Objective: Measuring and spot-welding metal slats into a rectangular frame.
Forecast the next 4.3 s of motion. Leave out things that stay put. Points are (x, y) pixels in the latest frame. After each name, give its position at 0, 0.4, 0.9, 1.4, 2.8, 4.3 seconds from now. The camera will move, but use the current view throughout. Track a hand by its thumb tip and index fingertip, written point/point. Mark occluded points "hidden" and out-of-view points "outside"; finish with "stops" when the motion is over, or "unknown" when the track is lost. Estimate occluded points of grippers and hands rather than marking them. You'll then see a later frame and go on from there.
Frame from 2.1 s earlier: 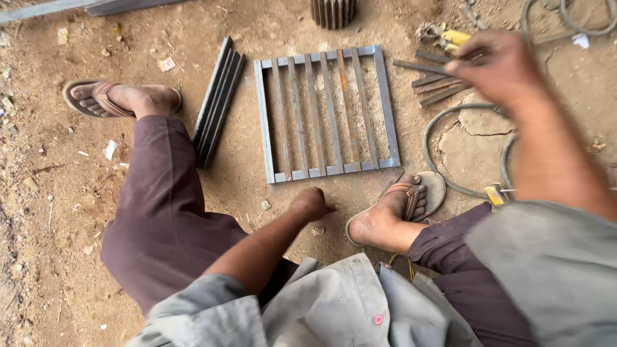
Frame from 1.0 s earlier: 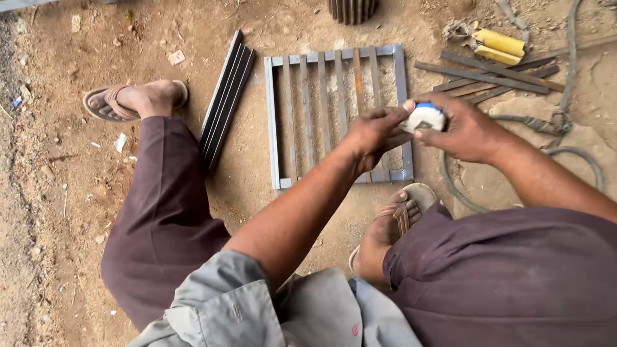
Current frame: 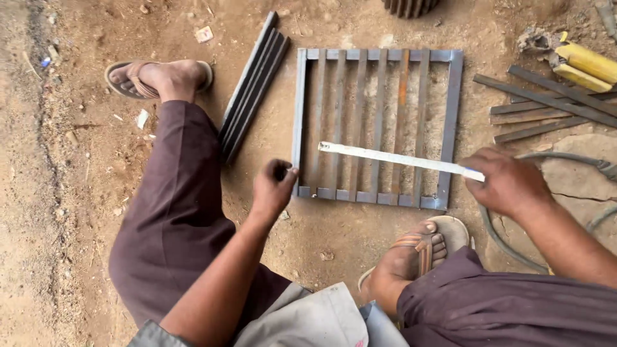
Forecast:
white and blue tape measure: (472, 174) (589, 96) (453, 66) (449, 71) (448, 85) (467, 85)
left hand: (295, 170)/(289, 167) (303, 133)/(299, 127) (316, 111)/(313, 100) (317, 113)/(316, 100) (316, 114)/(312, 97) (326, 114)/(330, 104)
right hand: (468, 180)/(464, 167) (571, 101)/(574, 91) (450, 82)/(448, 62) (444, 89)/(445, 71) (444, 96)/(446, 78) (463, 93)/(466, 79)

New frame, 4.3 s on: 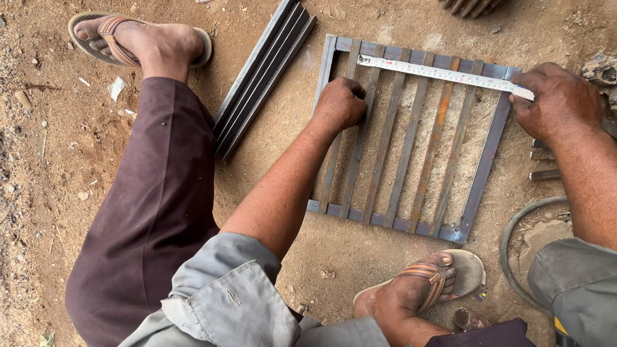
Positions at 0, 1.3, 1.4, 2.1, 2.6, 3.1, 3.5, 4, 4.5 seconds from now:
white and blue tape measure: (522, 93) (538, 87) (537, 90) (545, 96) (541, 95) (541, 98) (540, 98) (557, 93) (578, 103)
left hand: (359, 109)/(364, 96) (385, 99)/(379, 101) (385, 102)/(377, 105) (382, 112)/(384, 102) (378, 112)/(382, 102) (382, 109)/(383, 100) (383, 109)/(383, 100) (386, 110)/(382, 103) (405, 118)/(400, 114)
right hand: (515, 101)/(521, 85) (529, 95)/(539, 88) (528, 101)/(541, 87) (542, 110)/(546, 93) (540, 105)/(546, 90) (535, 107)/(541, 95) (536, 108)/(544, 94) (548, 104)/(553, 93) (569, 112)/(579, 102)

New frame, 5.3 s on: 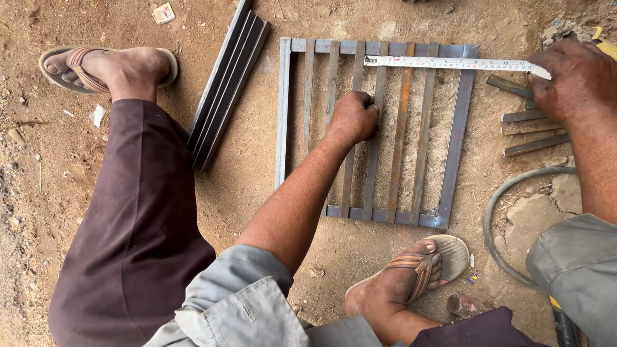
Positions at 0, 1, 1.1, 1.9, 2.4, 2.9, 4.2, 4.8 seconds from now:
white and blue tape measure: (539, 71) (541, 70) (541, 70) (579, 72) (566, 74) (566, 74) outside (597, 81)
left hand: (375, 107)/(374, 105) (380, 104)/(377, 101) (378, 105)/(376, 101) (396, 106)/(394, 111) (397, 107)/(394, 103) (399, 107)/(395, 104) (413, 114)/(411, 114) (416, 114)/(412, 111)
right hand: (539, 81)/(543, 70) (538, 79)/(543, 69) (540, 78)/(542, 70) (567, 81)/(576, 72) (561, 83)/(567, 74) (565, 81)/(570, 69) (603, 70)/(606, 61) (589, 83)/(593, 75)

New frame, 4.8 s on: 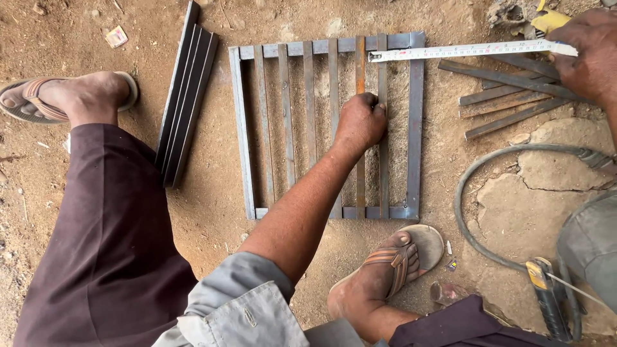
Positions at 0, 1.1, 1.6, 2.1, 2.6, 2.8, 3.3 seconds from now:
white and blue tape measure: (564, 49) (551, 52) (550, 50) (576, 44) (568, 50) stops
right hand: (557, 53)/(559, 44) (544, 55)/(546, 45) (544, 57)/(545, 44) (565, 49)/(566, 38) (563, 54)/(562, 48) stops

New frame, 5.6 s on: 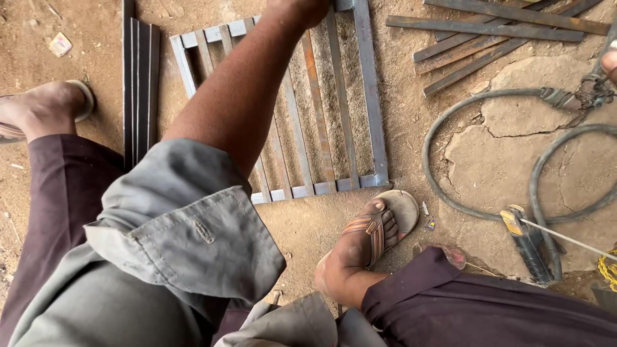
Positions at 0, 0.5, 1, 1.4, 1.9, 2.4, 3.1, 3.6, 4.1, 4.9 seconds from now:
white and blue tape measure: hidden (552, 96) (516, 60) (376, 160) (371, 160) (372, 162) (372, 162) (374, 164) (402, 161) (401, 165)

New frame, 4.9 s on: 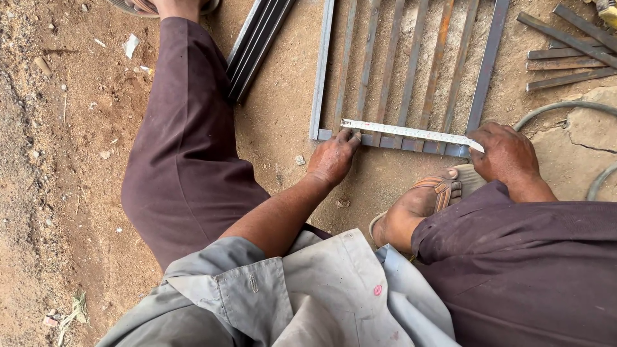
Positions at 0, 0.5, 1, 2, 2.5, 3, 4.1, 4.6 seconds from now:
white and blue tape measure: (475, 146) (475, 145) (475, 146) (476, 145) (499, 139) outside (290, 112) (292, 117)
left hand: (347, 147)/(358, 134) (348, 146)/(357, 134) (351, 144)/(356, 134) (347, 151)/(361, 134) (354, 145)/(365, 128) outside (298, 111)/(290, 109) (298, 120)/(291, 114)
right hand: (470, 151)/(469, 138) (470, 151)/(469, 138) (470, 151)/(468, 138) (472, 150)/(469, 137) (490, 146)/(489, 135) (517, 1)/outside (384, 149)/(391, 130) (382, 150)/(388, 135)

